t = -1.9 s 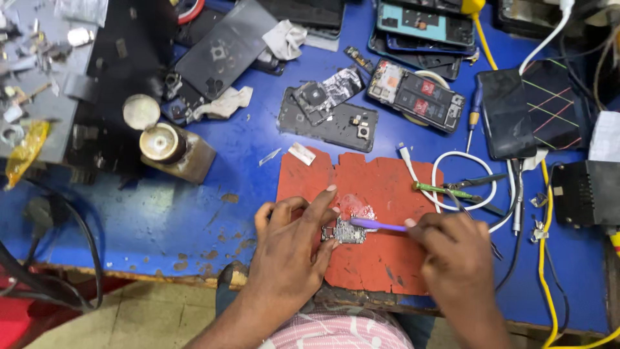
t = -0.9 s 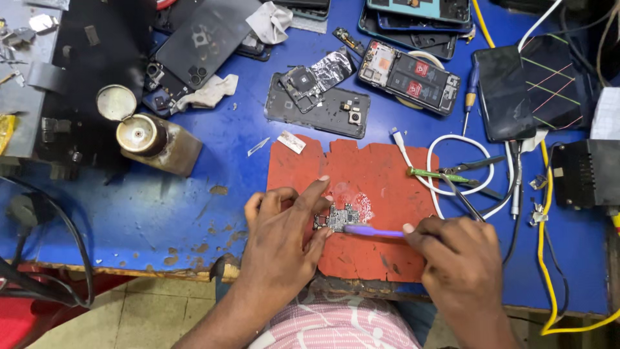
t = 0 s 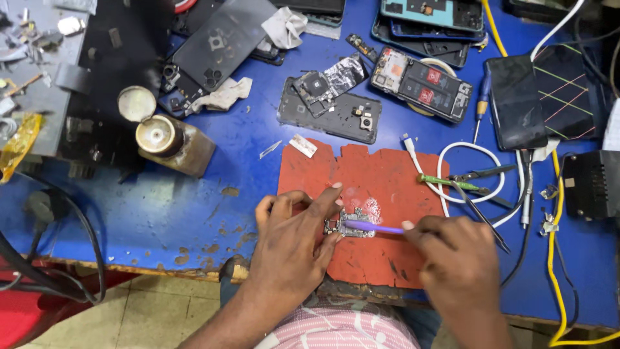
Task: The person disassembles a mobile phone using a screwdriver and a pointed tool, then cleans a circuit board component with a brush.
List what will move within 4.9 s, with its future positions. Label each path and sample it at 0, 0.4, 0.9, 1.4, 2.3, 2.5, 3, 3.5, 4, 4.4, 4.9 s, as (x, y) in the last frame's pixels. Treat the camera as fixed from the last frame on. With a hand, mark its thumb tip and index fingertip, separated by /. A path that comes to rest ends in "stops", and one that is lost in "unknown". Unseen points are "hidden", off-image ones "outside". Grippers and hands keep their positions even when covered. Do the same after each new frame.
purple toothbrush: (380, 228) (372, 233) (368, 228) (373, 224) (387, 220) (381, 221) (390, 217) (381, 218) (360, 232) (380, 229) (388, 236)
right hand: (428, 250)/(406, 228) (420, 257)/(396, 232) (413, 246)/(397, 229) (422, 247)/(399, 224) (433, 239)/(417, 226) (434, 245)/(413, 221) (437, 238)/(419, 220) (431, 238)/(411, 222) (417, 258)/(393, 232) (422, 249)/(399, 231) (431, 256)/(408, 237)

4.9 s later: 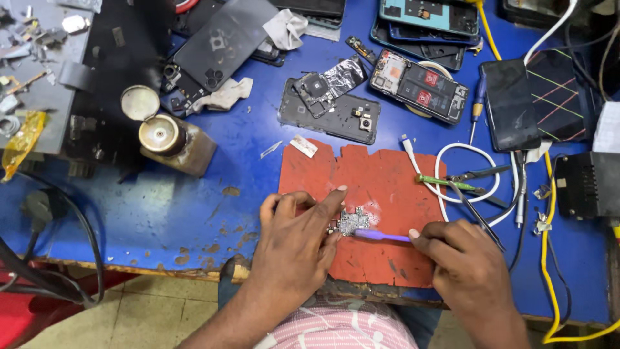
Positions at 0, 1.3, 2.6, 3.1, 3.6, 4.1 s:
purple toothbrush: (390, 237) (376, 240) (368, 228) (368, 226) (370, 227) (385, 227)
left hand: (335, 239)/(341, 188) (322, 241)/(348, 187) (331, 245)/(344, 186) stops
right hand: (432, 256)/(410, 237) (416, 256)/(401, 239) (399, 246)/(385, 229) (400, 244)/(385, 230) (404, 247)/(388, 232) (420, 244)/(404, 232)

